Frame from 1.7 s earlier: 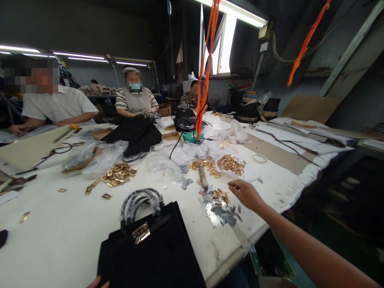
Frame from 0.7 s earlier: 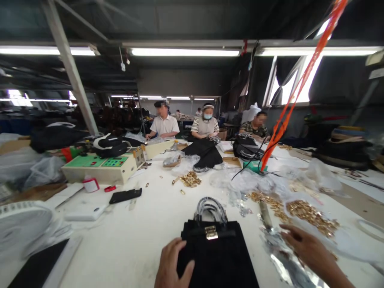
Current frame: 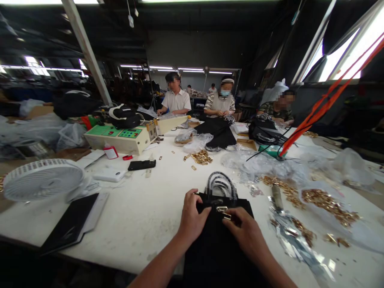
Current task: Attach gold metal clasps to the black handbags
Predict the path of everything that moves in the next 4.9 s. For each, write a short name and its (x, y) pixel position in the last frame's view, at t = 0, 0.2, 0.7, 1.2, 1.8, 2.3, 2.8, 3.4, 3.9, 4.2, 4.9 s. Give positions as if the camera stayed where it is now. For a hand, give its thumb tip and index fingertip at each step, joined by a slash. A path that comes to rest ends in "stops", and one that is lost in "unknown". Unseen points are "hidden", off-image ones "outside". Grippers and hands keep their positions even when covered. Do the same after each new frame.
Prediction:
black handbag: (219, 244) (218, 246) (219, 251) (218, 260) (215, 246) (218, 237) (223, 246) (218, 244) (223, 247) (223, 248) (223, 262)
gold metal clasp: (227, 216) (222, 216) (208, 213) (207, 216) (194, 210) stops
gold metal clasp: hidden hidden hidden hidden hidden hidden hidden (217, 220) (239, 199) (239, 205) (244, 218)
left hand: (204, 206)/(201, 205) (198, 200)/(194, 197) (187, 204)/(193, 208) (187, 212)/(193, 214) (188, 205)/(191, 203) (199, 197)/(187, 187) (218, 213)/(221, 204) (230, 203)/(230, 203) (227, 208)/(226, 198) (228, 210)/(227, 193) (230, 209)/(229, 205)
right hand: (225, 219)/(223, 214) (223, 218)/(219, 215) (205, 215)/(207, 218) (198, 224)/(202, 218) (204, 229)/(204, 209) (297, 231)/(294, 227) (292, 223)/(292, 228) (220, 221)/(214, 220) (240, 201)/(237, 199) (239, 206)/(238, 207) (244, 222)/(240, 215)

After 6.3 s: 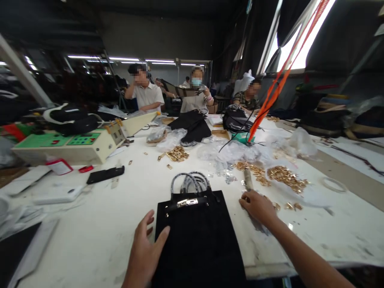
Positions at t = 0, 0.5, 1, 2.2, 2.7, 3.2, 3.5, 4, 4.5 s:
black handbag: (197, 242) (199, 258) hidden hidden hidden hidden hidden hidden hidden
black handbag: hidden (189, 203) (189, 203) (178, 268) (176, 273) (189, 246) (195, 235) (199, 238) (200, 242)
gold metal clasp: (167, 214) (168, 230) hidden hidden hidden hidden hidden hidden hidden
gold metal clasp: hidden (235, 196) (196, 208) (179, 221) (175, 224) (171, 213) (171, 213) hidden hidden
left hand: (166, 224)/(154, 212) (162, 247)/(161, 225) unknown
right hand: (242, 199)/(242, 201) (237, 189)/(231, 195) (196, 210)/(195, 219) (172, 225)/(174, 217) (170, 230)/(170, 226) (184, 223)/(184, 211) (266, 207)/(265, 206) (272, 209)/(274, 210) (227, 212)/(225, 211)

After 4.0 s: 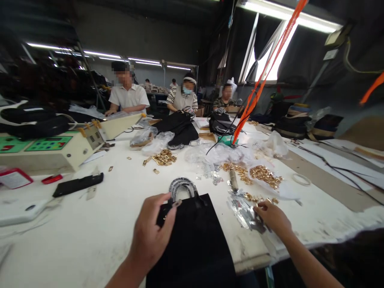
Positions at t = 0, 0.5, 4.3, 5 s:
black handbag: hidden hidden (180, 259) (180, 271)
gold metal clasp: hidden hidden (198, 213) (172, 218)
left hand: (171, 209)/(169, 196) (200, 199)/(203, 200) outside (166, 220)/(163, 216)
right hand: (255, 207)/(257, 207) (215, 214)/(214, 213) (198, 210)/(202, 210) (170, 221)/(174, 218)

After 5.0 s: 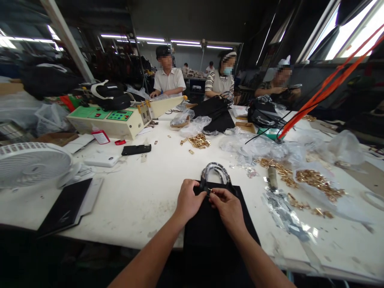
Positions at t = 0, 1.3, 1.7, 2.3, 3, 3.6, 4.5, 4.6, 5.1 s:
black handbag: (216, 232) (223, 238) (224, 236) (223, 242) (221, 244) (220, 243) (219, 244) stops
right hand: (210, 192)/(211, 191) (209, 197)/(208, 191) (208, 200)/(206, 200) (213, 198)/(211, 195) (211, 199)/(209, 196) (211, 201)/(208, 194) (211, 207)/(206, 196) (212, 205)/(209, 193) (213, 201)/(209, 196)

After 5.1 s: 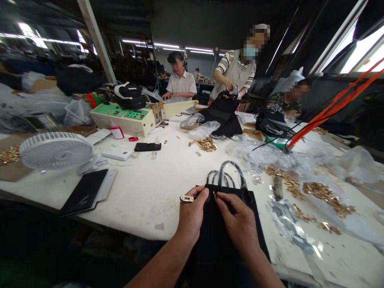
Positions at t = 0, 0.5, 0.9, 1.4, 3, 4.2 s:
black handbag: hidden hidden hidden hidden (229, 227) (245, 238)
black handbag: (223, 238) (222, 238) (224, 223) (227, 217) (231, 193) (256, 205)
gold metal clasp: hidden hidden hidden hidden (259, 214) (276, 246)
gold metal clasp: hidden hidden hidden (295, 202) hidden (272, 203)
left hand: (208, 188)/(207, 186) (211, 190)/(210, 189) (210, 191)/(205, 189) (208, 188)/(201, 186) (241, 194)/(241, 188) (249, 196)/(248, 194)
right hand: (220, 199)/(216, 194) (215, 203)/(214, 200) (237, 195)/(233, 192) (299, 205)/(299, 209) unknown

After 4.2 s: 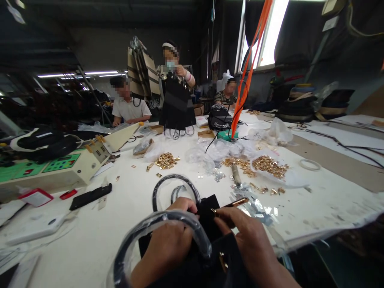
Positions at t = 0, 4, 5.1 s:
black handbag: (201, 222) hidden outside
black handbag: hidden (194, 243) (195, 266)
right hand: (218, 219)/(214, 216) (249, 181)/(248, 182) (176, 230)/(178, 224)

